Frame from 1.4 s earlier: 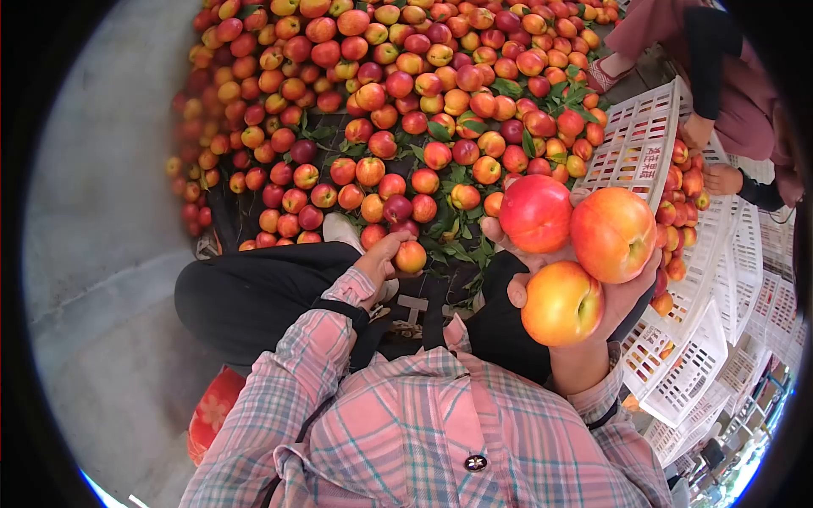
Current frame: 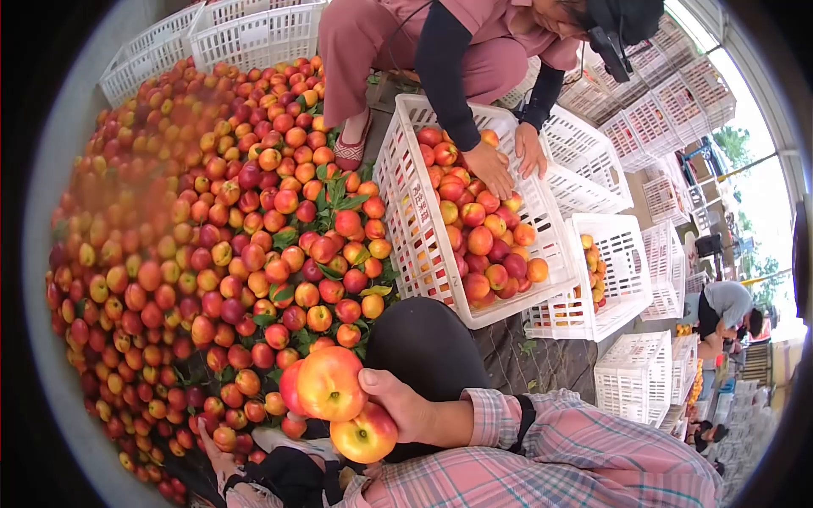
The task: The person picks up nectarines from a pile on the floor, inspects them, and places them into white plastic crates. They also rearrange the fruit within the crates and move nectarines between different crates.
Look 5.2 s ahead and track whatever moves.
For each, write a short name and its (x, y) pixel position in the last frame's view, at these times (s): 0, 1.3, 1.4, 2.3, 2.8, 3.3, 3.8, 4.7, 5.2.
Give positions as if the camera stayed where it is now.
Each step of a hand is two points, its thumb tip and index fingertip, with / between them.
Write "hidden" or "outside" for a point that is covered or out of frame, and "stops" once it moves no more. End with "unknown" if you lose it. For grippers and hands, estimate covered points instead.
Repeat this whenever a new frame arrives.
three red-yellow nectarines: (335, 401) (401, 418) (400, 417) (520, 266) (509, 194) (486, 163) (501, 190) hidden hidden
handful of red and yellow nectarines: (221, 436) (243, 476) (242, 479) (228, 456) (222, 450) (227, 443) (245, 416) (497, 184) hidden
left hand: (205, 428)/(206, 419) outside/(230, 443) outside/(228, 446) (193, 481)/(215, 425) (185, 470)/(205, 423) (185, 456)/(209, 421) (189, 441)/(217, 386) (173, 342)/(136, 287) (234, 461)/(222, 457)
right hand: (365, 371)/(311, 386) (434, 377)/(348, 403) (432, 377)/(347, 405) (546, 257)/(515, 241) (520, 178)/(510, 169) (462, 175)/(486, 154) (490, 194)/(503, 174) (534, 168)/(496, 152) (500, 112)/(508, 106)

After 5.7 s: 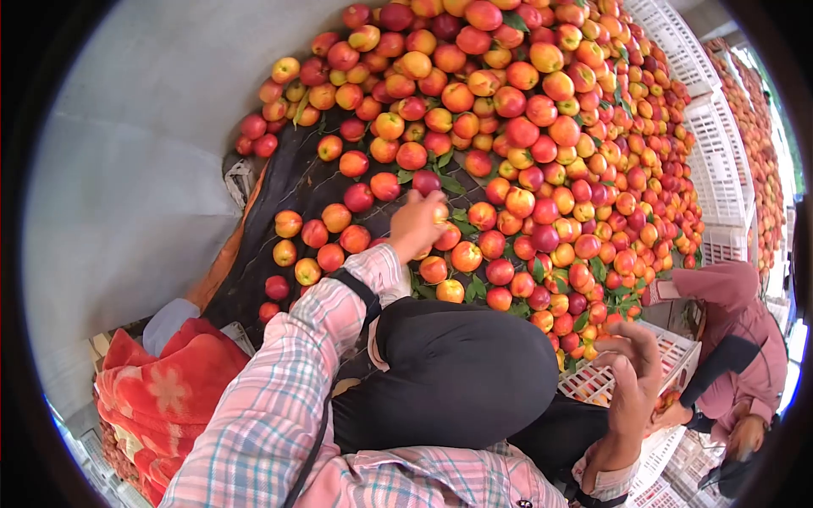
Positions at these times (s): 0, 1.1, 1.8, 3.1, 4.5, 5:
handful of orange-red nectarines: hidden (446, 236) (459, 247) (643, 439) hidden hidden
handful of red nectarines: hidden (294, 221) (303, 238) (385, 454) (645, 435) hidden
two yellow-red nectarines: hidden hidden hidden hidden (281, 258) (285, 233)
left hand: (447, 231)/(440, 199) (302, 198)/(305, 200) (321, 242)/(306, 217) (313, 492)/(461, 403) (253, 253)/(252, 245) (297, 246)/(272, 212)
right hand: (616, 359)/(622, 326) (451, 249)/(452, 222) (447, 255)/(471, 230) (659, 456)/(655, 427) (656, 440)/(661, 438) (688, 399)/(699, 367)

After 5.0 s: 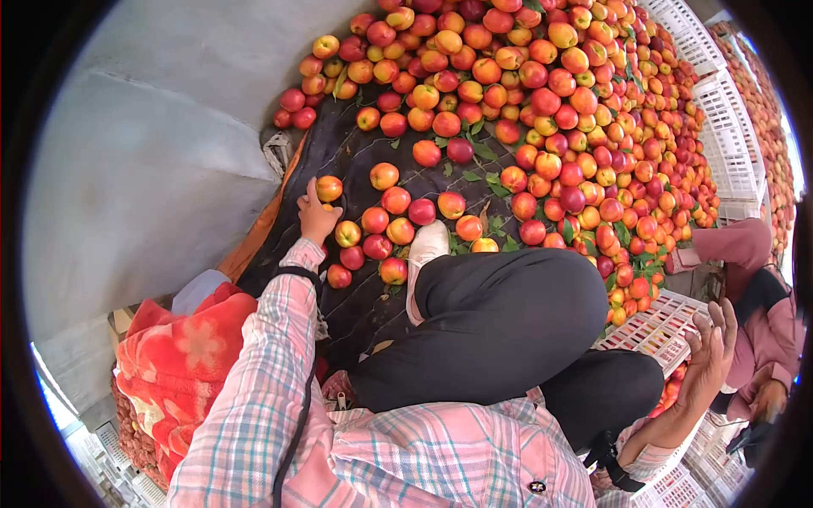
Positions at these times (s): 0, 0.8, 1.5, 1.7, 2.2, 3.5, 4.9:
two yellow-red nectarines: (327, 196) (606, 203) (642, 241) (640, 239) (660, 246) hidden hidden
three red nectarines with leaf: (385, 198) (385, 198) (391, 192) (393, 189) (387, 163) (677, 422) (666, 417)
left hand: (337, 210)/(313, 177) (590, 235)/(616, 177) (403, 212)/(398, 163) (410, 211)/(402, 176) (374, 142)/(395, 146) (696, 452)/(698, 382) (315, 182)/(307, 171)
right hand: (719, 327)/(724, 302) (641, 185)/(596, 166) (679, 212)/(631, 179) (676, 209)/(629, 179) (696, 222)/(653, 188) (669, 415)/(668, 402) (673, 421)/(665, 397)

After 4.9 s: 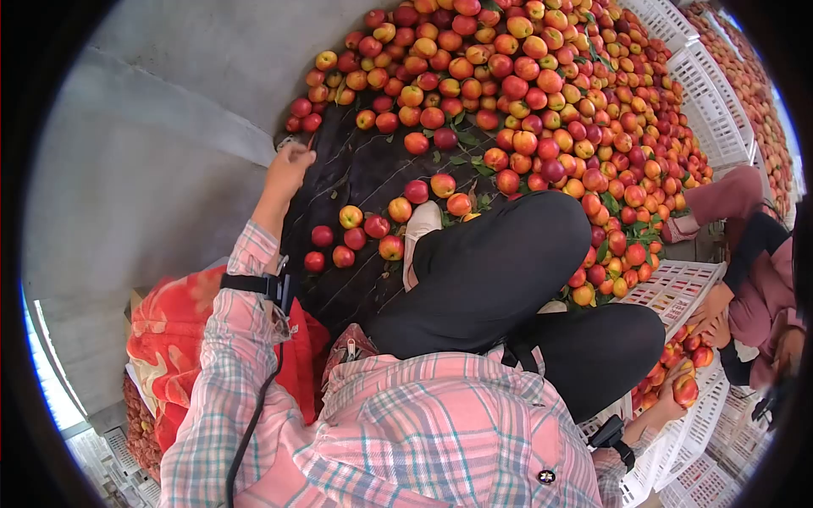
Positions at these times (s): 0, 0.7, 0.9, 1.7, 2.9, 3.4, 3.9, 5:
two small dark red nectarines: (318, 249) (333, 237) (343, 209) (391, 122) hidden hidden hidden hidden
red-yellow nectarine: (391, 248) (391, 248) (391, 248) (384, 216) hidden hidden hidden hidden
two red-orange nectarines: hidden hidden hidden (401, 189) (411, 156) (619, 203) (628, 206) (667, 249)
three mixed nectarines with leaf: hidden hidden hidden hidden hidden (391, 87) (374, 129) (404, 137)
left hand: (314, 155)/(308, 150) (353, 256)/(325, 221) (361, 199)/(335, 194) (390, 214)/(374, 210) (425, 153)/(410, 159) (605, 197)/(636, 152) (400, 146)/(388, 105) (405, 123)/(419, 135)
right hand: (692, 387)/(680, 364) (697, 254)/(686, 234) (678, 228)/(667, 218) (648, 227)/(646, 219) (580, 198)/(583, 182) (649, 166)/(614, 141) (646, 163)/(612, 140) (704, 245)/(686, 212)

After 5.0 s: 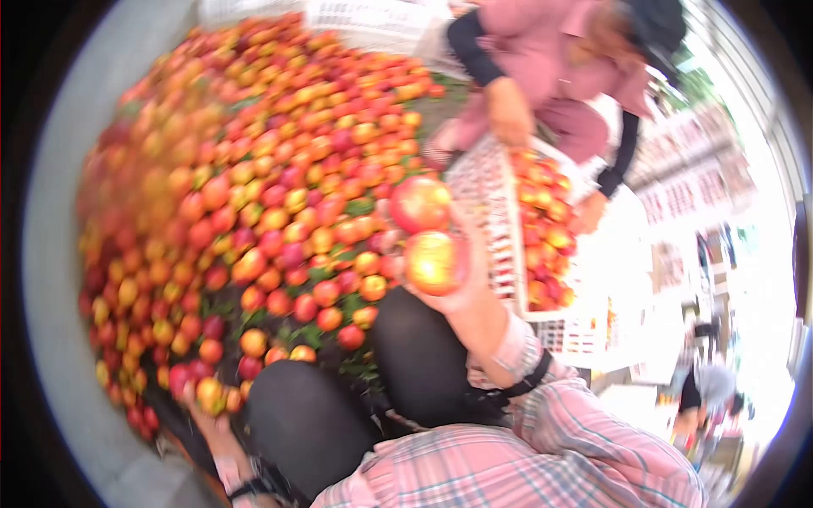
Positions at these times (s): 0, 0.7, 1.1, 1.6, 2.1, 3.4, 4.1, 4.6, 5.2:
three mixed nectarines with leaf: (197, 385) (234, 405) (628, 346) (594, 301) hidden hidden hidden hidden hidden
three red-orange nectarines: hidden hidden hidden hidden hidden (167, 361) (204, 387) (225, 388) (232, 391)
one yellow and two red nectarines: hidden hidden hidden hidden hidden hidden (291, 252) (282, 278) (279, 275)
left hand: (185, 383)/(200, 372) (247, 469)/(223, 382) (564, 366)/(584, 314) (415, 402)/(395, 370) (203, 407)/(189, 404) (184, 361)/(163, 347) (197, 377)/(197, 368) (193, 397)/(214, 370) (201, 398)/(223, 372)
right hand: (456, 203)/(406, 196) (551, 258)/(541, 245) (618, 347)/(558, 285) (621, 285)/(590, 260) (501, 243)/(506, 209) (251, 328)/(247, 313) (275, 262)/(267, 238) (272, 285)/(266, 262) (272, 305)/(259, 276)

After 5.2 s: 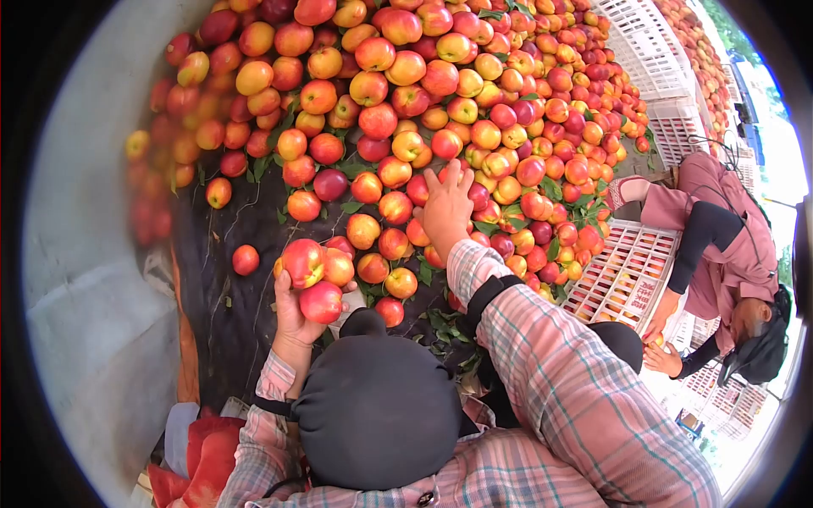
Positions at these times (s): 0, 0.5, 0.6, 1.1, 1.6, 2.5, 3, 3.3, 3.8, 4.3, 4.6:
three red-orange nectarines: (318, 277) (273, 292) (271, 324) (645, 437) (645, 406) hidden hidden hidden hidden hidden hidden
one yellow and two red nectarines: (447, 188) (472, 190) (559, 223) (654, 409) (631, 377) hidden hidden hidden hidden hidden hidden
two large red nectarines: hidden hidden hidden hidden hidden (382, 248) (415, 255) (482, 241) (652, 367) (664, 362) (666, 365)
orange-red nectarine: hidden hidden hidden hidden hidden hidden hidden hidden (532, 277) (532, 277) (555, 278)
left hand: (276, 267)/(324, 248) (210, 302)/(272, 251) (184, 360)/(260, 268) (684, 425)/(662, 417) (666, 395)/(657, 372) (382, 260)/(372, 213) (426, 273)/(411, 242) (506, 247)/(486, 220) (618, 260)/(614, 229) (392, 214)/(398, 199) (493, 237)/(480, 228)
right hand: (419, 210)/(430, 173) (502, 162)/(463, 160) (638, 211)/(566, 176) (675, 421)/(672, 390) (651, 384)/(641, 377) (595, 386)/(601, 370) (602, 385)/(604, 366) (646, 357)/(639, 327) (690, 368)/(671, 337) (692, 374)/(683, 342) (690, 372)/(686, 349)

